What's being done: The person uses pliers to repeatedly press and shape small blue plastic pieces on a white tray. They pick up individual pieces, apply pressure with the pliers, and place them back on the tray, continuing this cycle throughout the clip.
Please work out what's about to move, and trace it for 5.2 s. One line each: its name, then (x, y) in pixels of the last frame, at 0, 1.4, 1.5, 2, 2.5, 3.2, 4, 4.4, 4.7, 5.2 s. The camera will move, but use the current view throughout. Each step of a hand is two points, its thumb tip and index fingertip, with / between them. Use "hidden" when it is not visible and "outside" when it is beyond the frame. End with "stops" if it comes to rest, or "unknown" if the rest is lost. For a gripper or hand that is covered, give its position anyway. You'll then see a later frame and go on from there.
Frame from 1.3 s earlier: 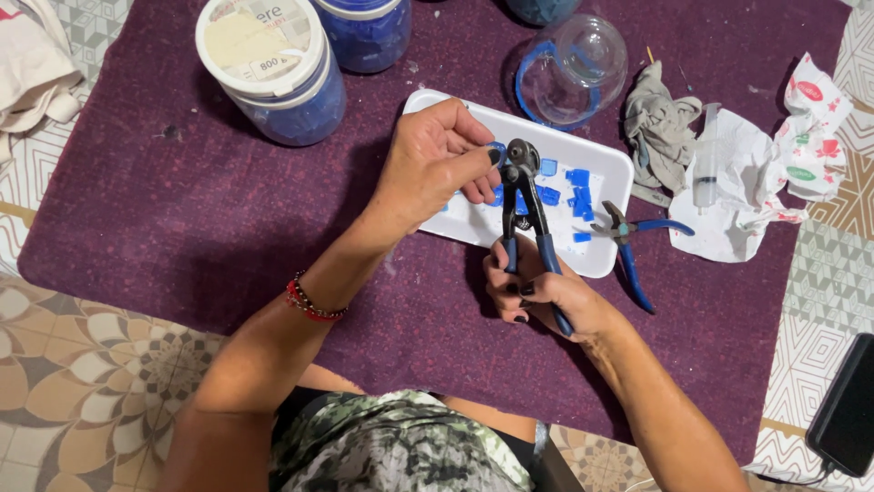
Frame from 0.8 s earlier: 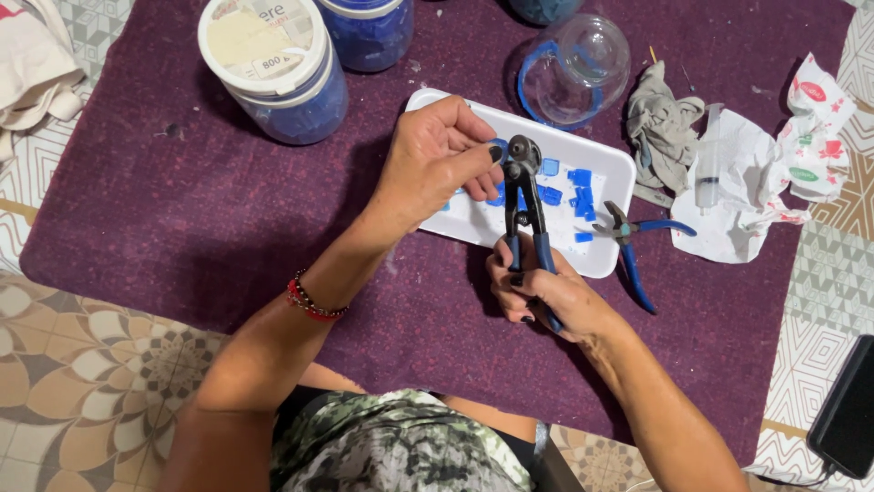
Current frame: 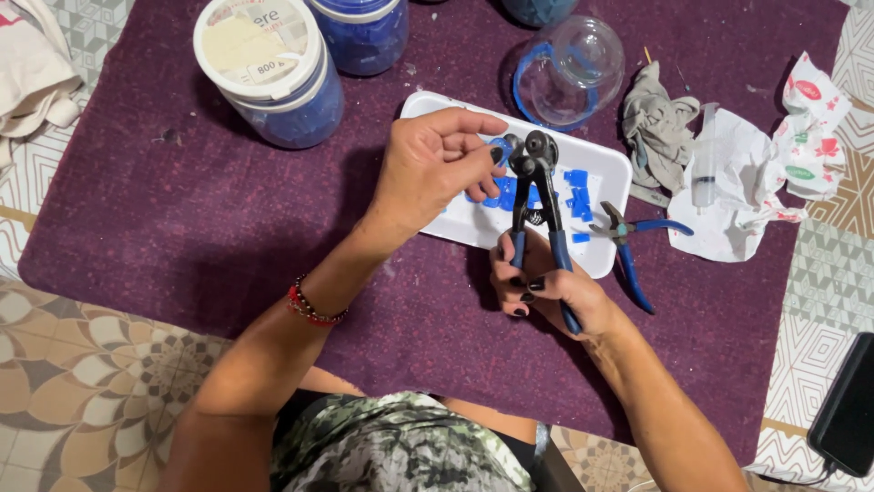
black wheeled tile nippers with blue handles: (537, 200) (525, 206) (524, 207) (523, 209) (522, 209) (520, 208) (520, 209) (520, 209) (519, 211) (540, 197)
left hand: (498, 154)/(504, 131) (494, 158)/(503, 140) (492, 156)/(503, 139) (490, 159)/(501, 141) (488, 161)/(499, 141) (485, 159)/(499, 140) (488, 158)/(498, 141) (490, 157)/(499, 142) (494, 160)/(502, 144) (501, 143)/(491, 107)
right hand: (533, 295)/(505, 252) (522, 299)/(499, 264) (521, 297)/(500, 263) (521, 303)/(496, 265) (523, 304)/(497, 266) (512, 293)/(494, 265) (513, 294)/(497, 265) (512, 294)/(493, 266) (511, 298)/(490, 265) (540, 287)/(520, 259)

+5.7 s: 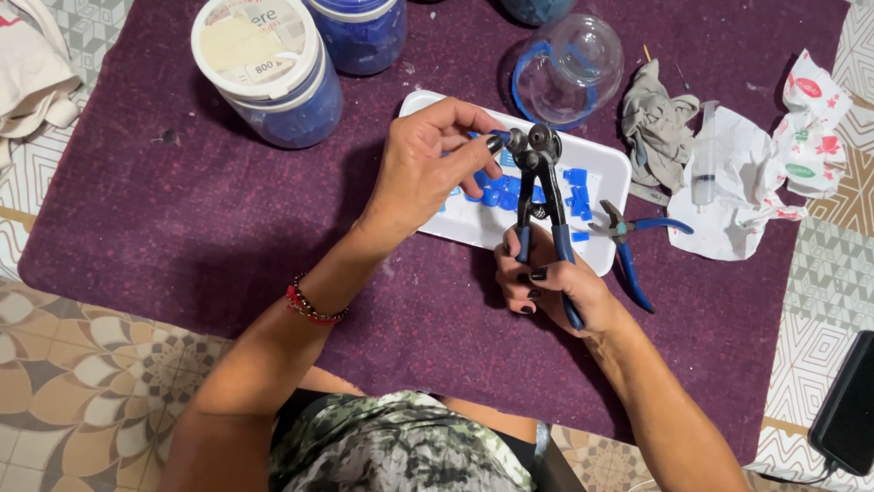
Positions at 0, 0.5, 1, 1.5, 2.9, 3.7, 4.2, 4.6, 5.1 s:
black wheeled tile nippers with blue handles: (539, 194) (525, 206) stops
small blue tile piece: (500, 137) (498, 154) stops
left hand: (498, 143)/(499, 131) (494, 162)/(498, 142) (488, 163)/(496, 145) (494, 160)/(498, 145) (492, 161)/(498, 149) (486, 158)/(496, 142) (492, 161)/(499, 145) stops
right hand: (535, 285)/(510, 249) (533, 300)/(498, 263) (523, 301)/(495, 266) (517, 299)/(493, 266) (524, 307)/(494, 267) (533, 313)/(494, 272) stops

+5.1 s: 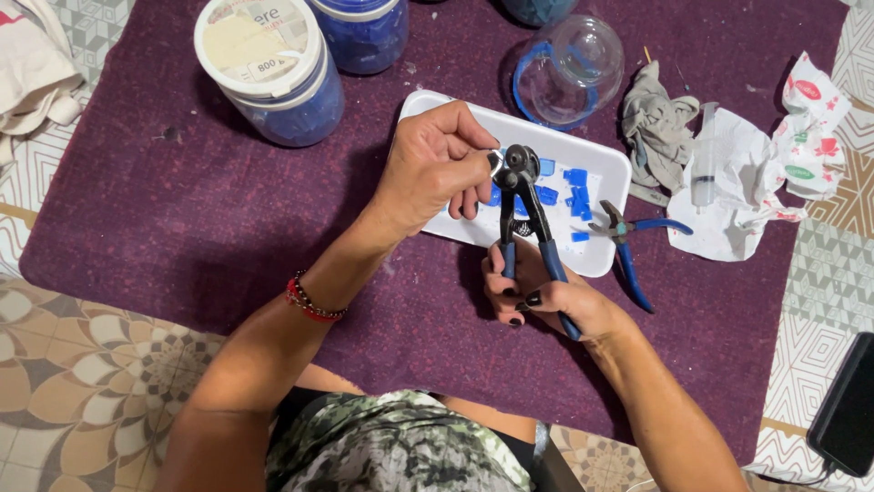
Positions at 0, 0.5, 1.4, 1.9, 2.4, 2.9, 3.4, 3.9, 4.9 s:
black wheeled tile nippers with blue handles: (524, 212) (522, 212) (521, 213) (522, 212) (521, 213) (530, 204) (541, 196) stops
small blue tile piece: (497, 160) (496, 161) (495, 162) (495, 161) (495, 163) (502, 153) (498, 132) (505, 138) (504, 142)
left hand: (489, 166)/(499, 149) (486, 167)/(498, 149) (487, 168)/(498, 152) (487, 167)/(499, 151) (487, 168)/(500, 154) (499, 159)/(508, 138) (499, 143)/(494, 98) (501, 153)/(496, 115) (503, 153)/(499, 131)
right hand: (531, 311)/(493, 268) (527, 308)/(494, 271) (528, 309)/(493, 270) (531, 313)/(495, 271) (528, 312)/(494, 272) (533, 302)/(503, 264) (545, 287)/(517, 255) (542, 280)/(510, 246) (537, 285)/(506, 249)

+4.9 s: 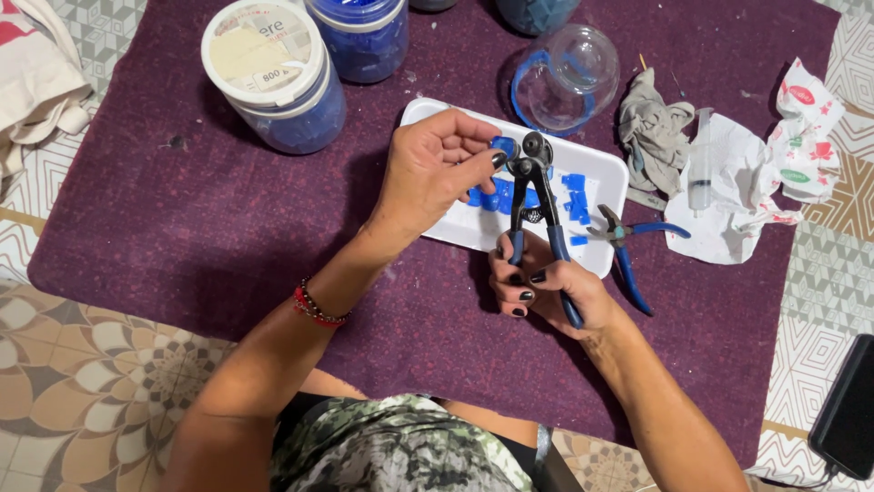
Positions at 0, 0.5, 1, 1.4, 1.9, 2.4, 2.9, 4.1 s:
black wheeled tile nippers with blue handles: (534, 200) (533, 201) (523, 213) stops
left hand: (502, 158)/(497, 137) (493, 140)/(497, 131) (493, 151)/(498, 145) stops
right hand: (536, 287)/(505, 252) (534, 291)/(502, 254) (530, 310)/(492, 270) (521, 304)/(492, 269) (528, 307)/(493, 268) (527, 308)/(491, 268) (507, 294)/(491, 267) (508, 304)/(485, 270)

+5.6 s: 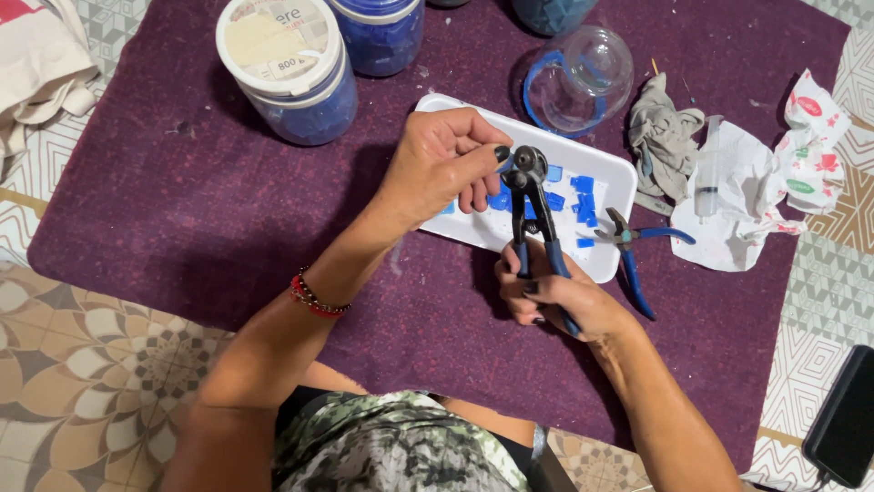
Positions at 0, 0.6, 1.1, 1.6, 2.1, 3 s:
black wheeled tile nippers with blue handles: (533, 212) (531, 214) (530, 212) (532, 214) (531, 214) (558, 196)
right hand: (525, 290)/(507, 267) (535, 304)/(494, 267) (521, 284)/(499, 266) (536, 295)/(497, 266) (535, 300)/(494, 266) (553, 274)/(530, 254)

